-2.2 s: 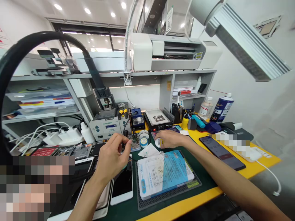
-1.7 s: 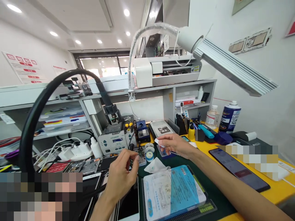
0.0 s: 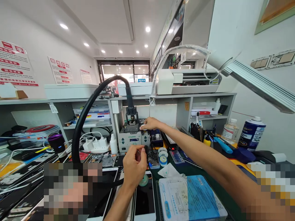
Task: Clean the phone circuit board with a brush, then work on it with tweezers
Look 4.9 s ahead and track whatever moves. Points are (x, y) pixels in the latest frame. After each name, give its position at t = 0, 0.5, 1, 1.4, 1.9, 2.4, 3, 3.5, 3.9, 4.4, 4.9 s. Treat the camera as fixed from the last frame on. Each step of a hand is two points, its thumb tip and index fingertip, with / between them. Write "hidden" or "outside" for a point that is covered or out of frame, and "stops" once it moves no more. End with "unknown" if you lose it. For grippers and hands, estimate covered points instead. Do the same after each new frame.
small blue and white spool: (163, 161) (163, 161) (163, 159) (161, 126) (151, 124) (143, 123) stops
green round disc: (144, 180) (144, 180) (144, 180) (144, 180) (144, 180) (144, 180) (144, 180) (144, 180) (144, 180) (147, 180) (131, 158)
left hand: (144, 149)/(145, 149) (141, 147)/(140, 146) (143, 149)/(142, 147) (144, 148)/(143, 147) (143, 149)/(141, 148) (144, 149)/(144, 149) (144, 149)/(144, 149) (134, 145)/(133, 144) (143, 172)/(142, 173) (145, 184)/(143, 181) (133, 164)/(129, 159)
right hand: (140, 128)/(145, 128) (161, 145)/(165, 147) (164, 164)/(163, 158) (161, 128)/(163, 125) (144, 121)/(145, 121) (142, 120)/(144, 121) (143, 120)/(144, 120) (156, 120)/(155, 117) (186, 144)/(184, 144) (189, 149)/(185, 150) (193, 146)/(189, 148)

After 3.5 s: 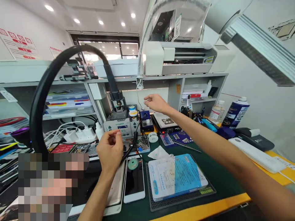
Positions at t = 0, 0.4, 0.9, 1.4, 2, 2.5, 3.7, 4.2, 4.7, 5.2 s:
green round disc: (133, 164) (133, 164) (136, 164) (118, 146) (74, 95) (78, 86) (83, 92) stops
white cleaning wipe: (159, 153) (159, 153) (159, 153) (159, 153) (159, 153) (159, 153) (159, 153) (159, 154) (173, 143) (172, 154)
left hand: (120, 132)/(119, 131) (131, 157)/(131, 158) (134, 168)/(132, 165) (119, 151)/(115, 147) (83, 98)/(68, 95) (84, 89)/(77, 89) (153, 148)/(153, 148) (153, 149)/(154, 149) (157, 152)/(157, 147) (169, 155)/(167, 151)
right hand: (144, 104)/(144, 101) (175, 127)/(173, 127) (178, 132)/(174, 132) (182, 129)/(178, 131) (182, 133)/(176, 135) (180, 140)/(176, 144) (177, 139)/(179, 143) (173, 154)/(168, 155) (173, 135)/(175, 137) (170, 138)/(172, 145)

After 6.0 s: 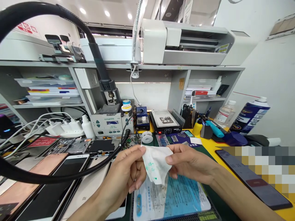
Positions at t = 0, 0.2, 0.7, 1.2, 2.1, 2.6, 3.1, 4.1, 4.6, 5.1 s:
white cleaning wipe: (156, 163) (160, 163) (159, 156) (161, 159) (165, 164) (182, 148) (172, 143) (146, 160) stops
metal tweezers: hidden hidden hidden hidden hidden hidden hidden (179, 145) (181, 131) (166, 126)
left hand: (146, 146)/(146, 160) (145, 146)/(146, 160) (150, 154)/(153, 153) (145, 155)/(152, 158) (144, 157)/(153, 156) (130, 146)/(134, 141) (128, 144)/(131, 140) (127, 145)/(130, 144) (129, 146)/(132, 144) (129, 147)/(133, 145)
right hand: (166, 160)/(164, 160) (165, 154)/(162, 155) (168, 152)/(164, 149) (174, 151)/(167, 153) (166, 157)/(166, 162) (174, 136)/(177, 143) (167, 138)/(174, 138) (189, 148)/(191, 152) (176, 136)/(179, 139) (159, 128)/(162, 132)

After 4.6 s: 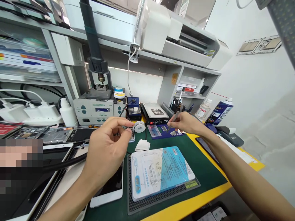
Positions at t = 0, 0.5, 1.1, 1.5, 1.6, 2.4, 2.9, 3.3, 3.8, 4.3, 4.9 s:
metal tweezers: (174, 120) (160, 116) (157, 121) (154, 121) (153, 121) (151, 122) (151, 120) (146, 121) (144, 120) (147, 120) (147, 119)
right hand: (169, 124)/(172, 127) (153, 118)/(156, 121) (151, 126)/(153, 130) (151, 128)/(152, 132) (151, 128)/(150, 131) (150, 128)/(148, 131) (151, 127)/(148, 130) (148, 128)/(149, 130) stops

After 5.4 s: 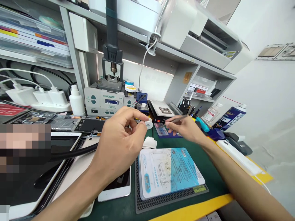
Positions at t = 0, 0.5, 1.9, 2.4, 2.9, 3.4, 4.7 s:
metal tweezers: (174, 120) (178, 130) (175, 133) (174, 138) (171, 141) (172, 139) (159, 134)
left hand: (144, 123)/(148, 123) (148, 122)/(150, 123) (148, 122)/(150, 123) (147, 122)/(149, 123) (146, 123)/(149, 124) (160, 149)/(158, 146) (158, 157)/(153, 157)
right hand: (165, 123)/(164, 125) (168, 129)/(169, 132) (168, 132)/(167, 135) (166, 135)/(168, 139) (165, 138)/(165, 139) (172, 140)/(168, 142) (158, 139)/(165, 141)

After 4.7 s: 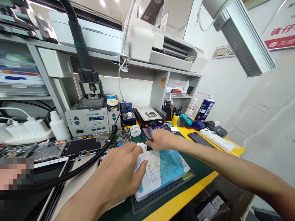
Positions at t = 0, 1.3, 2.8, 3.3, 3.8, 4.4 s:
right hand: (147, 143)/(154, 143) (157, 146)/(159, 148) (157, 146)/(158, 146) stops

